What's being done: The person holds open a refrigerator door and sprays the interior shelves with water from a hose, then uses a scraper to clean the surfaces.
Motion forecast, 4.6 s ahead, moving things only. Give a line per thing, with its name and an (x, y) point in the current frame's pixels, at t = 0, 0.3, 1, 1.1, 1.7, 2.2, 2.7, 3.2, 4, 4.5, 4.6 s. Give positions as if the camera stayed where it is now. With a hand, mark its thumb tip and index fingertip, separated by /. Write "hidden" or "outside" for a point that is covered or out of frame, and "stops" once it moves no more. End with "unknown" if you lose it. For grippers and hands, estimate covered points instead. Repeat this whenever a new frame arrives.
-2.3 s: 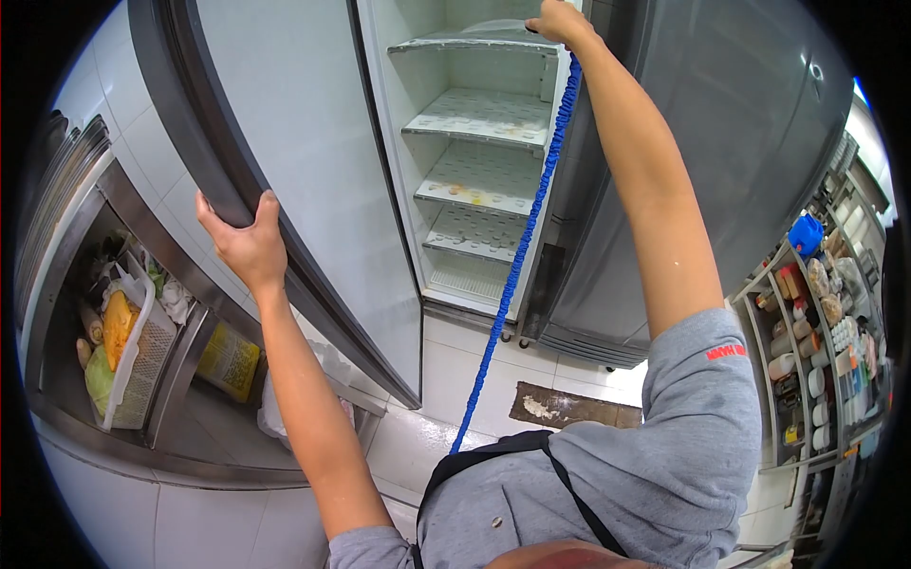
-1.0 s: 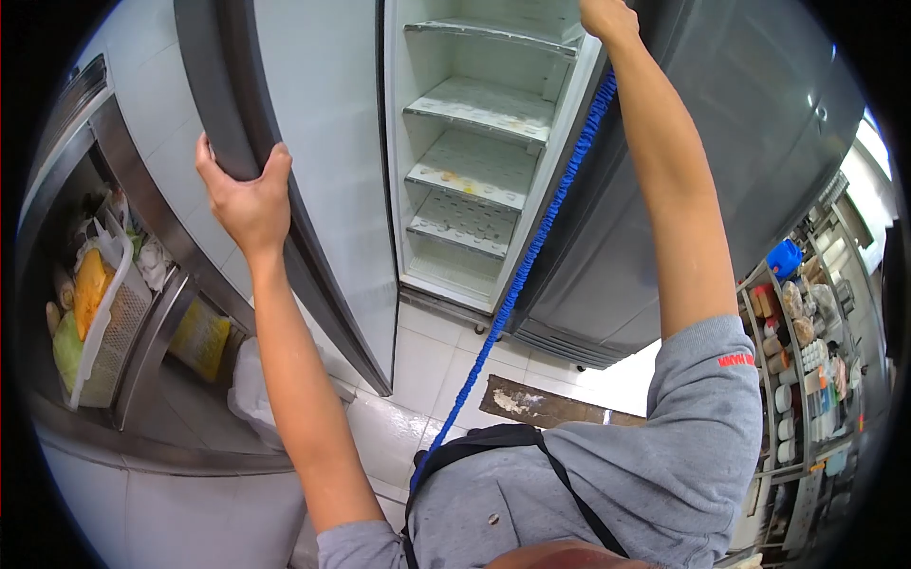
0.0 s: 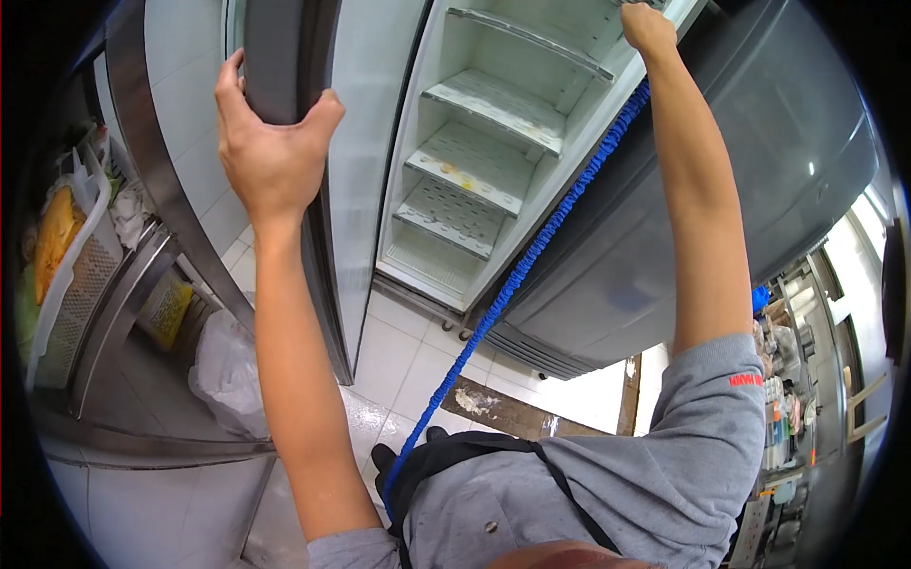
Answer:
blue hose with black spray nozzle: (524, 265) (537, 271) (535, 268) (535, 268) (539, 266) (527, 245) (527, 238) (550, 251) (532, 234) (520, 238) (523, 251)
dark-framed refrigerator door: (339, 164) (337, 159) (334, 160) (334, 159) (339, 136) (343, 119) (367, 102) (382, 100) (376, 97) (378, 75) (378, 77)
right hand: (635, 21)/(635, 24) (637, 19)/(638, 24) (637, 17)/(637, 23) (638, 19)/(638, 24) (640, 23)/(639, 27) (614, 26)/(623, 24) (629, 29)/(631, 28) (658, 27)/(654, 28) (624, 21)/(625, 17) (632, 32)/(629, 31) (632, 49)/(629, 49)

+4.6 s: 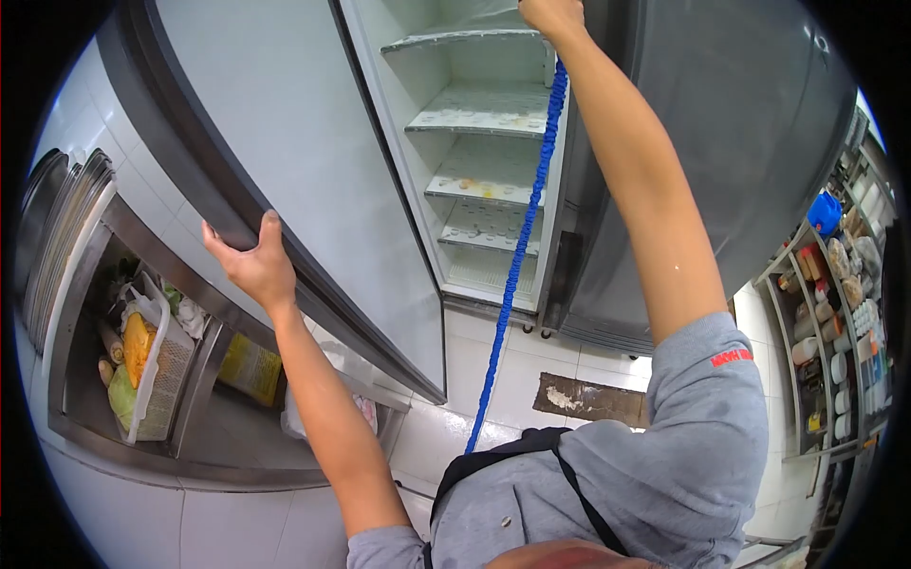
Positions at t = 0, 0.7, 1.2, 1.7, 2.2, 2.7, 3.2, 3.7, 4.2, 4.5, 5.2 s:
blue hose with black spray nozzle: (520, 250) (541, 307) (549, 325) (557, 331) (556, 330) (557, 334) (564, 327) (554, 315) (531, 323) (507, 329) (503, 328)
dark-framed refrigerator door: (292, 179) (312, 157) (330, 162) (330, 166) (331, 164) (339, 166) (335, 165) (346, 190) (333, 213) (316, 244) (270, 298)
right hand: (531, 2)/(531, 3) (520, 125)/(527, 130) (528, 148)/(533, 153) (533, 157)/(538, 166) (538, 156)/(543, 164) (534, 159)/(538, 166) (550, 151)/(551, 159) (561, 140)/(563, 152) (558, 140)/(557, 157) (547, 134)/(539, 153) (527, 115)/(517, 136)

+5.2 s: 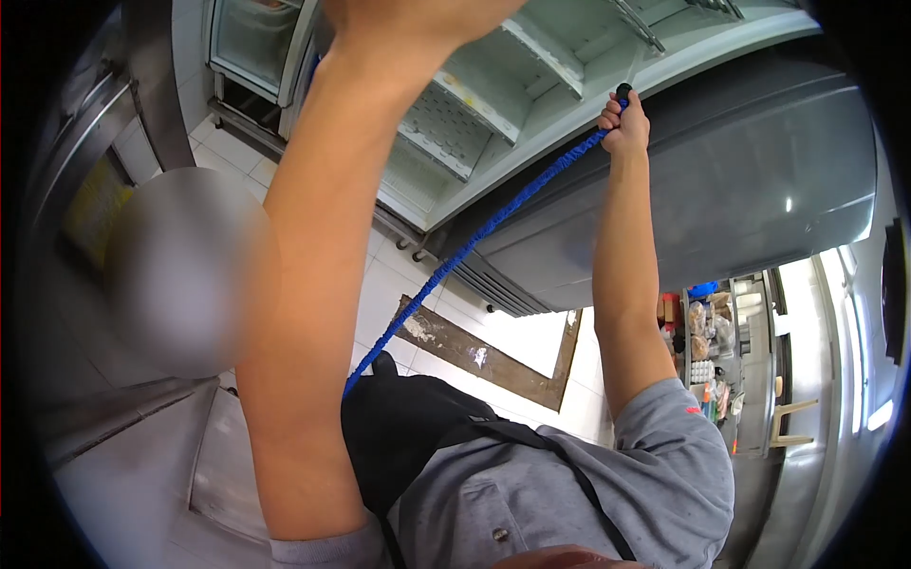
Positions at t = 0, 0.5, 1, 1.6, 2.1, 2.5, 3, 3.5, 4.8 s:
blue hose with black spray nozzle: (470, 245) (483, 230) (473, 214) (465, 236) (458, 234) (477, 263) (477, 236) (481, 228) (502, 255)
dark-framed refrigerator door: (313, 43) hidden hidden hidden hidden (412, 87) (461, 9) outside outside
right hand: (632, 90)/(612, 95) (613, 70)/(594, 81) (594, 56)/(578, 70) (596, 63)/(581, 79) (597, 69)/(580, 83) (593, 90)/(600, 110) (576, 67)/(586, 76) (587, 72)/(594, 74) (607, 115)/(606, 117)

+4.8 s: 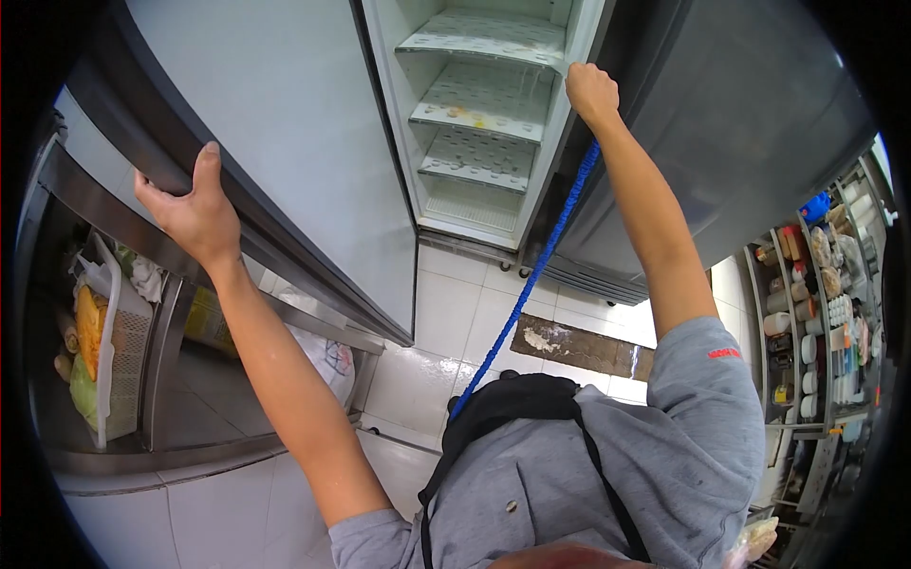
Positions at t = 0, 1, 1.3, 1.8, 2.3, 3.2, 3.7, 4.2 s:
blue hose with black spray nozzle: (538, 267) (526, 266) (527, 267) (530, 265) (530, 259) (521, 254) (515, 250) (507, 248)
right hand: (574, 78)/(577, 79) (564, 82)/(563, 82) (566, 82)/(564, 80) (567, 80)/(564, 78) (547, 76)/(561, 74) (531, 69)/(543, 67) (516, 64)/(528, 62) (501, 64)/(513, 61)

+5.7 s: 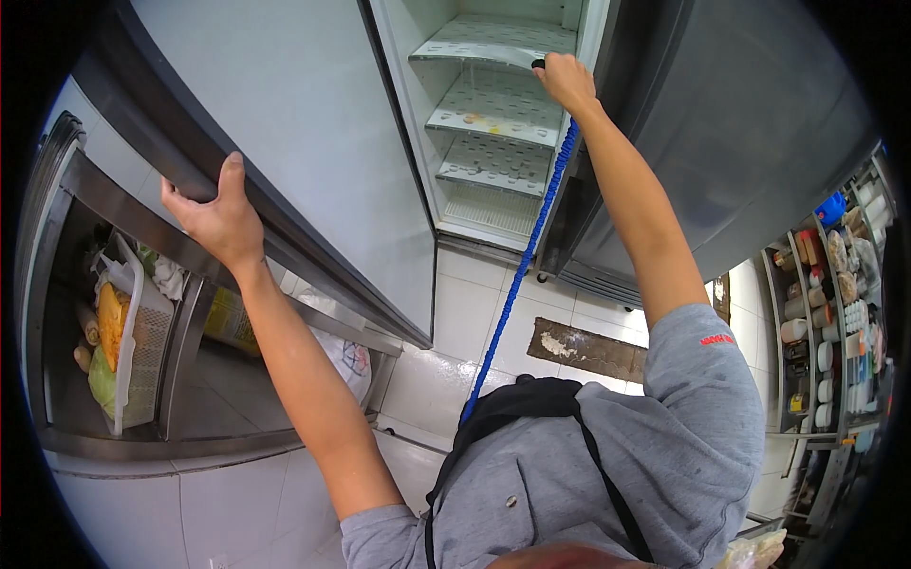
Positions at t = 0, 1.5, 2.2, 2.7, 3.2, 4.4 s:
blue hose with black spray nozzle: (527, 256) (545, 259) (543, 255) (542, 254) (544, 255) (545, 261)
right hand: (535, 71)/(548, 70) (561, 72)/(575, 70) (553, 69)/(568, 65) (550, 69)/(566, 66) (574, 71)/(578, 63) (592, 60)/(590, 57)

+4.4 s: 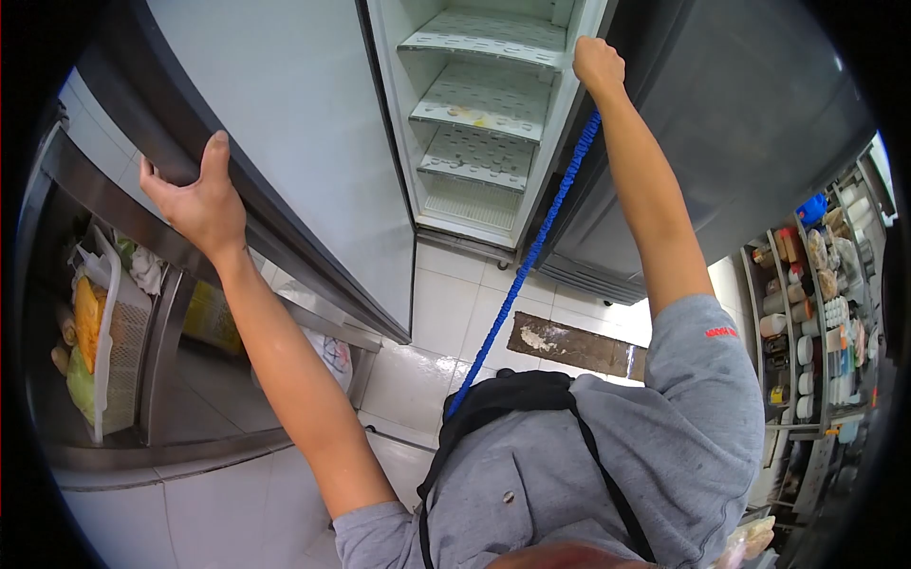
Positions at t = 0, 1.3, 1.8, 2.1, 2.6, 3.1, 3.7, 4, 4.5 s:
blue hose with black spray nozzle: (532, 253) (523, 252) (517, 249) (517, 251) (520, 255) (521, 259) (505, 258) (503, 259) (512, 256)
dark-framed refrigerator door: (285, 139) (283, 132) (284, 129) (285, 128) (286, 127) (284, 124) (277, 123) (276, 123) (284, 118)
right hand: (586, 56)/(584, 54) (541, 66)/(556, 68) (532, 64)/(548, 68) (535, 62)/(550, 67) (553, 70)/(562, 72) (556, 73)/(559, 75) (545, 67)/(545, 67) (545, 67)/(548, 68) (552, 70)/(552, 71)

